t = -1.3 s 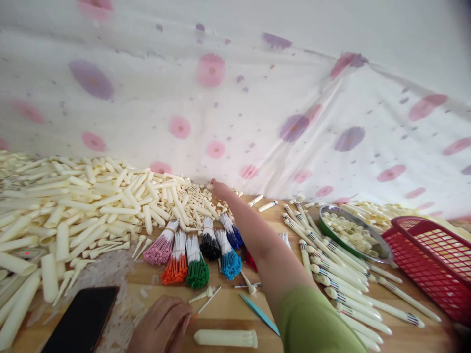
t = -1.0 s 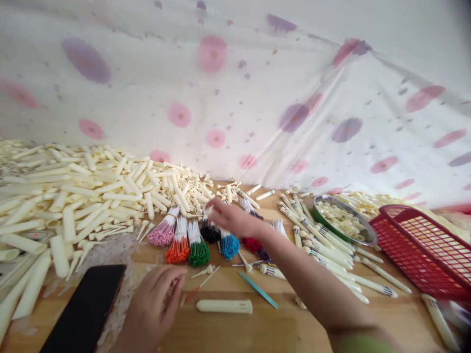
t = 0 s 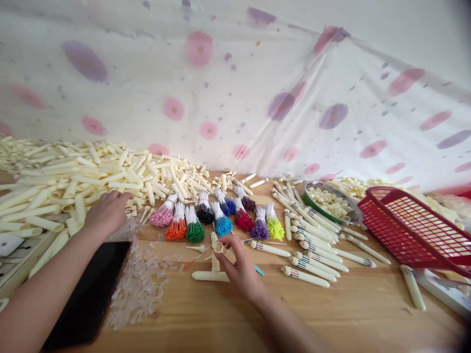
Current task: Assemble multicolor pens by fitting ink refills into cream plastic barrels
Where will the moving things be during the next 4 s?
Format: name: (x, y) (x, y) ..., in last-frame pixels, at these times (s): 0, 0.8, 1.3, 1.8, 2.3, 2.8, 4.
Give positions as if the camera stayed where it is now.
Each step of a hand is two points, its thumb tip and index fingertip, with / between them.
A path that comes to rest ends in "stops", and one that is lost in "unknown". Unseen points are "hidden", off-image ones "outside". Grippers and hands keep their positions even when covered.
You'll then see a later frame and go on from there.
cream pen barrel: hidden (199, 281) (198, 282) (200, 281) (201, 279) (202, 279) (214, 293)
slotted cream pen top: (218, 247) (227, 260) (219, 277) (216, 276) (214, 275) (214, 274) hidden
left hand: (120, 205)/(133, 199) (202, 285)/(211, 276) (201, 285)/(212, 275) (203, 286)/(210, 280) (203, 286)/(209, 278) (204, 286)/(209, 277) (215, 291)/(206, 314)
right hand: (218, 252)/(218, 246) (225, 267)/(225, 258) (218, 286)/(215, 276) (212, 279)/(225, 286) (213, 269)/(222, 282) (213, 270)/(220, 279) (218, 260)/(228, 277)

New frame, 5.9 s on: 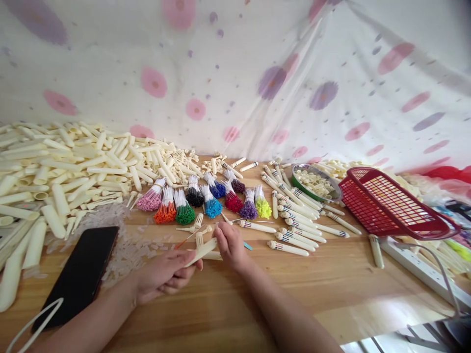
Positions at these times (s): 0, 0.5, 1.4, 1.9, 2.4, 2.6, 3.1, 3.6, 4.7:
cream pen barrel: (201, 252) (201, 252) (205, 261) (199, 265) (198, 278) stops
cream pen barrel: hidden hidden hidden hidden hidden hidden (114, 214) (177, 259) (181, 261)
left hand: (197, 248)/(200, 267) (201, 250)/(198, 269) (202, 265)/(198, 270) (196, 272)/(195, 269) (141, 225)/(128, 225) (76, 212)/(52, 218) (119, 222)/(121, 212) (181, 259)/(189, 251) (187, 260)/(195, 256)
right hand: (214, 225)/(216, 238) (211, 227)/(216, 241) (211, 234)/(217, 249) (203, 241)/(208, 244) (204, 237)/(205, 234) (205, 239)/(204, 236) (199, 239)/(199, 235) (202, 252)/(197, 247) (201, 256)/(205, 252)

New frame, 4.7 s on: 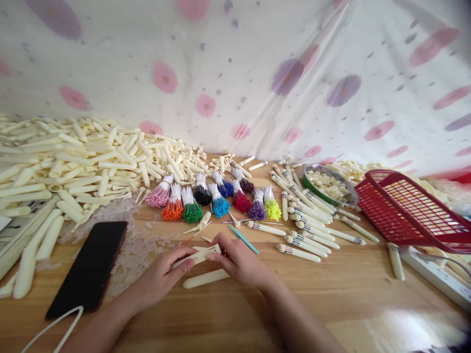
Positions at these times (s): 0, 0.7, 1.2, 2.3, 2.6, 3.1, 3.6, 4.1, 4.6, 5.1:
cream pen barrel: (188, 260) (190, 261) (187, 255) (195, 250) (198, 250) (197, 249) (199, 256) (198, 253) (199, 256) (204, 280)
slotted cream pen top: (212, 251) (206, 255) (208, 245) (212, 245) (216, 242) (216, 242) (220, 252) (218, 247) (220, 251) (228, 277)
left hand: (194, 260)/(201, 255) (197, 260)/(203, 259) (195, 256)/(201, 254) (195, 255)/(196, 257) (192, 250)/(194, 259) (189, 246)/(188, 260) (193, 248)/(190, 268) (193, 257)/(191, 256) (197, 260)/(193, 260) (173, 236)/(171, 234)
right hand: (209, 256)/(212, 251) (208, 251)/(214, 258) (207, 248)/(208, 248) (213, 235)/(224, 252) (213, 241)/(221, 248) (212, 241)/(222, 249) (216, 248)/(228, 256) (217, 232)/(226, 251) (214, 223)/(212, 220) (204, 227)/(205, 221)

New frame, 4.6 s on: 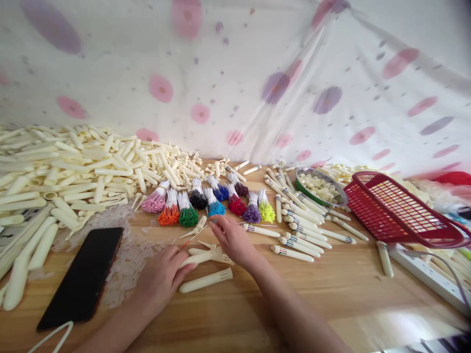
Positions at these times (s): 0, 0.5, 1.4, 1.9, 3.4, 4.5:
cream pen barrel: (195, 259) (201, 281) stops
slotted cream pen top: (216, 253) (223, 278) stops
slotted cream pen top: (202, 223) (206, 227) (212, 249) (208, 256) (213, 246) (215, 248)
left hand: (193, 264)/(189, 264) (169, 241)/(168, 238) (191, 261)/(197, 253) (192, 263)/(199, 256) (192, 256)/(195, 258) (195, 255)/(194, 278)
right hand: (210, 226)/(208, 224) (200, 231)/(202, 225) (218, 252)/(207, 246) (212, 259)/(205, 256) (214, 249)/(209, 243) (217, 250)/(212, 248)

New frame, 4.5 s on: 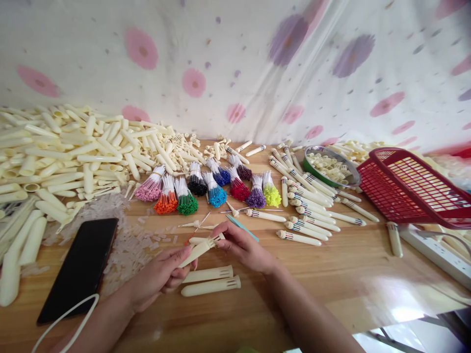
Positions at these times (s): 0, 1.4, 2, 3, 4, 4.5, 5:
cream pen barrel: (195, 253) (202, 255) (205, 249) (202, 246) (197, 240) (199, 242) (205, 255)
left hand: (194, 247)/(195, 269) (202, 249)/(200, 270) (201, 246)/(194, 268) (196, 237)/(197, 258) (195, 242)/(198, 246) (195, 247)/(196, 241) (203, 258)/(197, 277)
right hand: (218, 242)/(213, 239) (215, 232)/(224, 244) (219, 227)/(228, 240) (218, 234)/(222, 243) (222, 222)/(224, 233) (217, 218)/(220, 230) (214, 230)/(218, 247)

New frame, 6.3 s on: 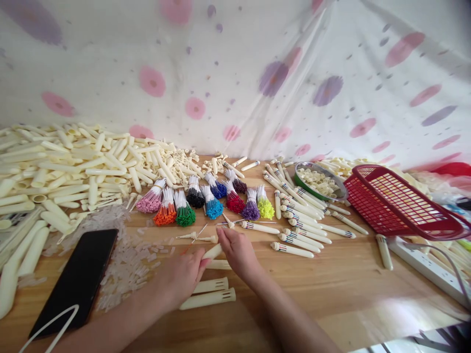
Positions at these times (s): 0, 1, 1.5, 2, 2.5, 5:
cream pen barrel: (210, 254) (207, 272) (207, 272) (207, 272) (207, 272) hidden
left hand: (206, 257)/(202, 265) (110, 187)/(107, 177) (123, 191)/(123, 186) (130, 201)/(128, 198) (172, 245)/(177, 241) unknown
right hand: (217, 229)/(222, 247) (218, 229)/(216, 233) (223, 226)/(219, 229) (240, 215)/(236, 220) (227, 221)/(230, 232) (180, 167)/(177, 154)

